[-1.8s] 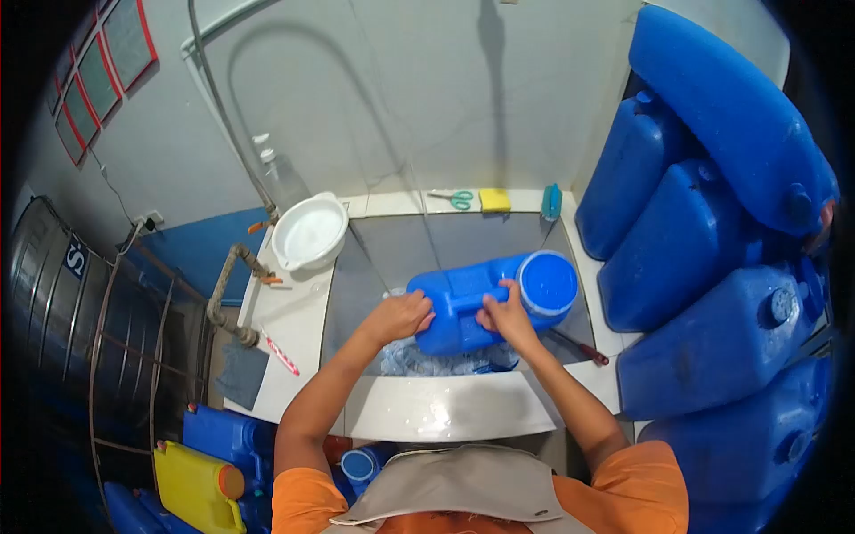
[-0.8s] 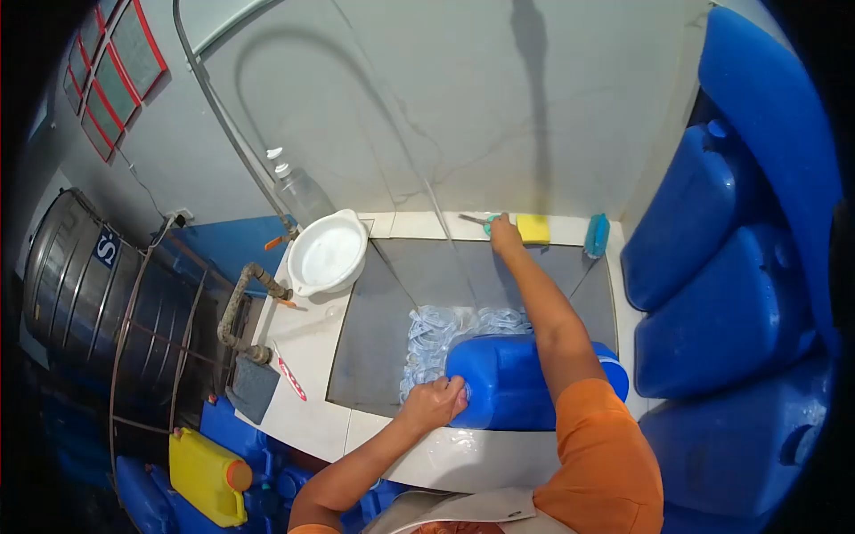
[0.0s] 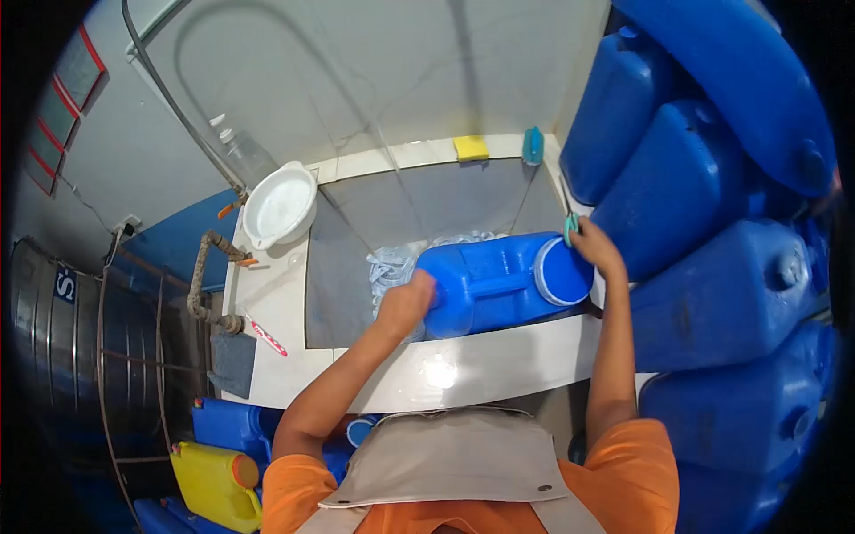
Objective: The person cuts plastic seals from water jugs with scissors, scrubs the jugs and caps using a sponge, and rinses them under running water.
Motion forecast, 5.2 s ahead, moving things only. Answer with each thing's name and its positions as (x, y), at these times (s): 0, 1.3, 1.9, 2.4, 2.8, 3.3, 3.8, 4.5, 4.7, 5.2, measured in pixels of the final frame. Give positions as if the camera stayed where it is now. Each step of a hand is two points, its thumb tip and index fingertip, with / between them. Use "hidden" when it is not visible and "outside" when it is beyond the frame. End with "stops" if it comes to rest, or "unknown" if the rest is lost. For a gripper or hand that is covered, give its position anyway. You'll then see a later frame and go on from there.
blue water jug: (497, 284) (392, 304) (388, 299) (397, 295) (392, 296) (399, 303) stops
large round blue jug cap: (565, 272) (409, 303) (406, 303) (407, 305) (405, 304) (386, 318) (361, 268) (365, 237) (347, 257) (338, 246)
scissors with teal handles: (570, 227) (425, 244) (350, 231) (410, 268) (438, 277) (353, 261) (393, 295) (423, 226) (389, 217) (357, 254)
white and blue plastic seal: (540, 274) (437, 311) (437, 310) (408, 339) (402, 340) (397, 351) (347, 238) (365, 194) (343, 220) (326, 218)
left hand: (437, 290)/(426, 285) (404, 283)/(381, 252) (416, 329)/(407, 326) (402, 306)/(382, 315) (394, 294)/(376, 262) (379, 328)/(380, 321) (357, 255)/(353, 241) (344, 253)/(343, 236) (344, 247)/(340, 234) (335, 232)/(331, 229)
right hand: (559, 231)/(568, 230) (412, 241)/(412, 234) (341, 233)/(344, 245) (393, 274)/(403, 254) (418, 276)/(428, 262) (344, 279)/(350, 282) (394, 296)/(388, 329) (390, 240)/(410, 217) (368, 247)/(379, 229) (361, 249)/(353, 285)

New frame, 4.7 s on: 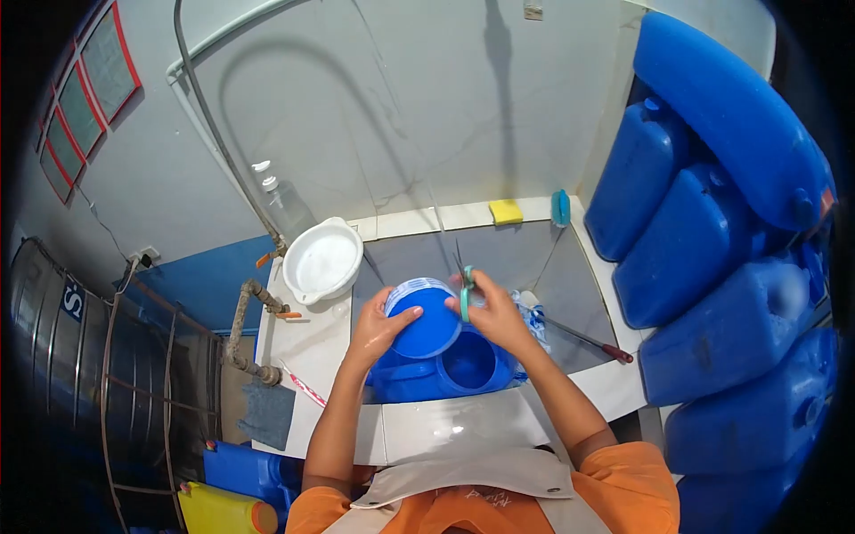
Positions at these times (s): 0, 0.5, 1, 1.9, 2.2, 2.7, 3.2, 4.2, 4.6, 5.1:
blue water jug: (438, 368) (438, 368) (438, 368) (438, 368) (438, 368) (438, 368) (438, 368) (442, 356) (470, 328) (451, 320)
large round blue jug cap: (422, 319) (413, 310) (417, 324) (366, 265) (391, 290) (423, 272) (417, 280) (319, 354) stops
scissors with teal handles: (464, 283) (437, 318) (423, 299) (495, 243) (439, 219) stops
yellow sponge: (505, 211) (505, 211) (505, 211) (505, 211) (505, 211) (459, 250) (384, 255) (424, 273) (470, 275) (473, 262)
white and blue plastic seal: (417, 284) (398, 281) (405, 298) hidden hidden hidden hidden hidden hidden hidden
left hand: (421, 310)/(411, 297) (410, 295)/(402, 292) (423, 310)/(413, 302) (363, 278)/(349, 265) (379, 279)/(374, 271) (403, 259)/(412, 256) (372, 265)/(399, 257) (403, 374)/(398, 357) (464, 325)/(451, 311) (425, 312)/(409, 310)
right hand: (448, 311)/(454, 294) (443, 313)/(434, 346) (440, 302)/(432, 283) (499, 253)/(505, 242) (452, 215)/(451, 209) (456, 257)/(453, 241) (384, 266)/(384, 252) (419, 268)/(423, 273) (469, 282)/(473, 277) (469, 274)/(472, 259)

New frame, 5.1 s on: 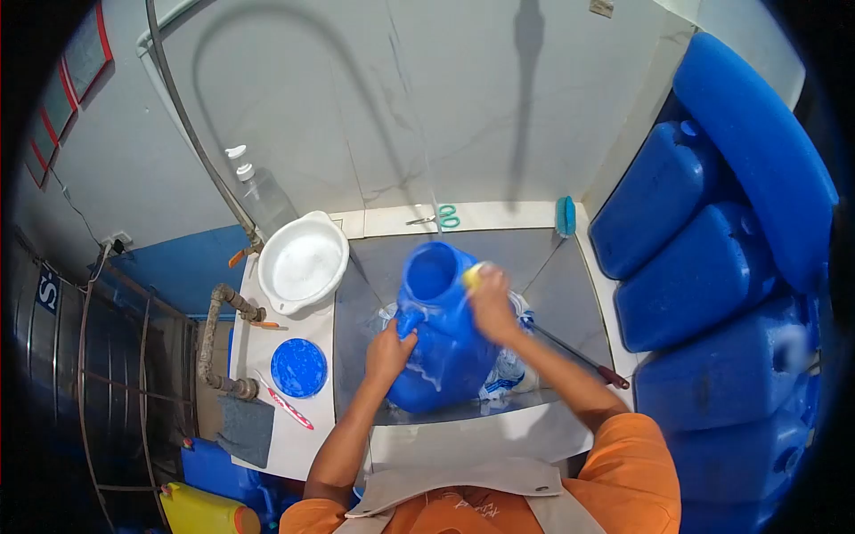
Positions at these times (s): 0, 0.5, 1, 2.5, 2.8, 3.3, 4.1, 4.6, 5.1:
blue water jug: (442, 331) (421, 337) (420, 342) (478, 322) (447, 340) (437, 342) (451, 330) (462, 319) (459, 324)
yellow sponge: (474, 276) (427, 370) (409, 337) (541, 253) (513, 273) (456, 261) (501, 288) (486, 225) (495, 280)
left hand: (419, 332)/(400, 326) (368, 320)/(369, 341) (366, 322)/(368, 342) (509, 304)/(494, 272) (460, 313)/(450, 286) (422, 324)/(412, 306) (411, 284)/(392, 275) (446, 303)/(427, 304) (450, 328)/(446, 329)
right hand: (471, 292)/(475, 276) (426, 371)/(419, 359) (417, 341)/(419, 330) (538, 260)/(544, 252) (509, 278)/(515, 269) (461, 261)/(449, 266) (503, 294)/(493, 294) (494, 220)/(483, 231) (512, 290)/(508, 272)

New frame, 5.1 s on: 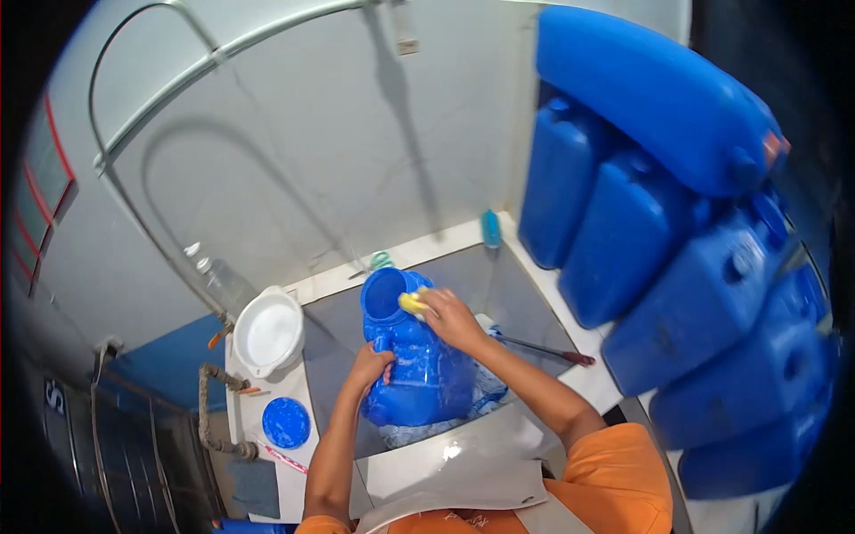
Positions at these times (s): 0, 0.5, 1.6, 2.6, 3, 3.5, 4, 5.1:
blue water jug: (418, 354) (462, 393) (433, 409) (403, 364) (399, 345) (396, 355) (405, 324) (387, 363)
yellow sponge: (413, 303) hidden hidden (438, 224) (441, 236) stops
left hand: (395, 355)/(392, 357) (483, 451)/(474, 436) (463, 433)/(460, 432) (390, 372)/(374, 360) (382, 336)/(378, 346) (364, 351)/(364, 362) (392, 294)/(385, 282) (350, 352)/(343, 359)
right hand: (430, 307)/(423, 293) (483, 397)/(477, 388) unknown

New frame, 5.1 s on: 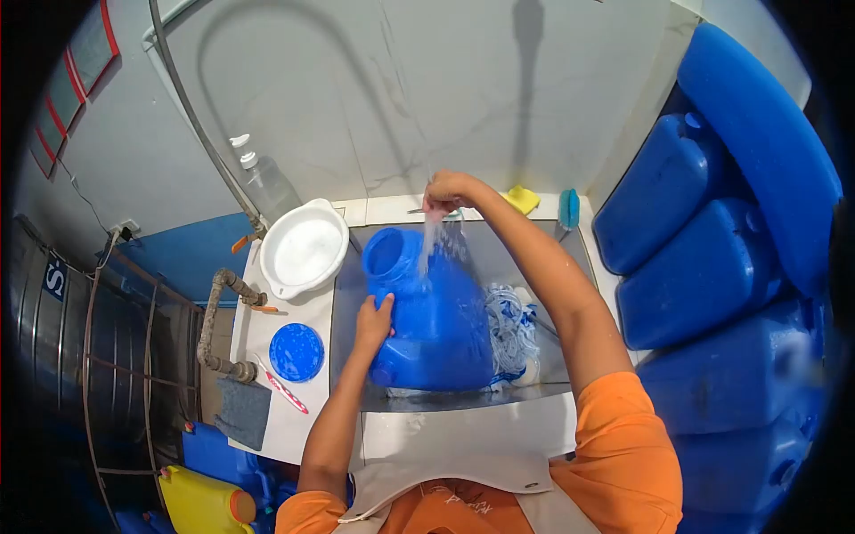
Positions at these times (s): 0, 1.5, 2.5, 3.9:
blue water jug: (427, 318) (419, 290) (304, 270) (544, 252)
left hand: (392, 296)/(380, 300) (354, 346)/(371, 350) (227, 428)/(247, 399) (684, 259)/(652, 165)
right hand: (430, 205)/(426, 210) (395, 228)/(390, 191) (341, 99)/(379, 91) (503, 294)/(507, 276)

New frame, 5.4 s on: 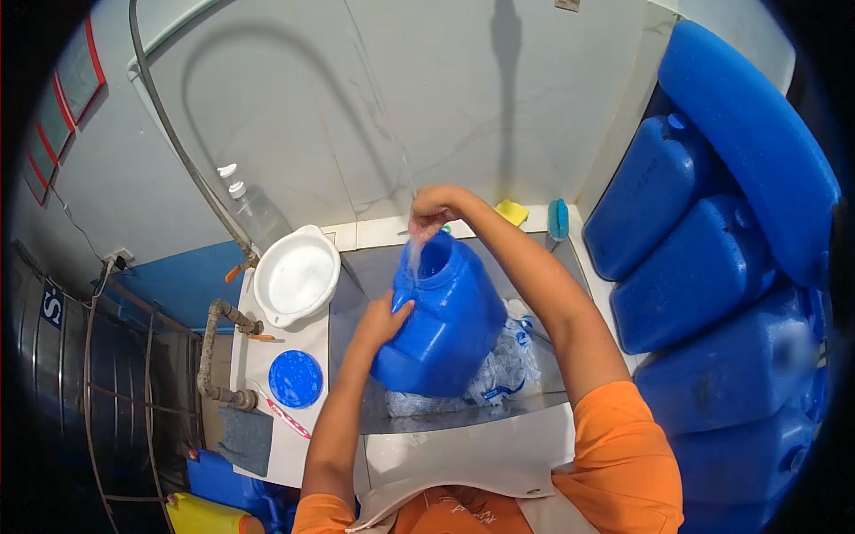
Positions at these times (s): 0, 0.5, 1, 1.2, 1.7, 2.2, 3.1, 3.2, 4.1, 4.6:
blue water jug: (437, 320) (458, 306) (435, 328) (429, 338) (436, 321) (448, 336) (334, 313) (362, 324) (340, 328) (339, 319)
left hand: (412, 304)/(396, 295) (450, 275)/(444, 255) (409, 305)/(394, 323) (392, 317)/(393, 338) (400, 292)/(391, 304) (398, 340)/(410, 341) (272, 445)/(295, 425) (306, 450)/(334, 435) (275, 446)/(300, 423) (229, 451)/(252, 423)
right hand: (417, 225)/(411, 232) (406, 214)/(403, 220) (413, 216)/(411, 222) (417, 228)/(414, 231) (404, 208)/(400, 214) (430, 310)/(424, 281) (356, 111)/(372, 112) (358, 149)/(375, 141) (353, 155)/(373, 144) (405, 159)/(414, 155)

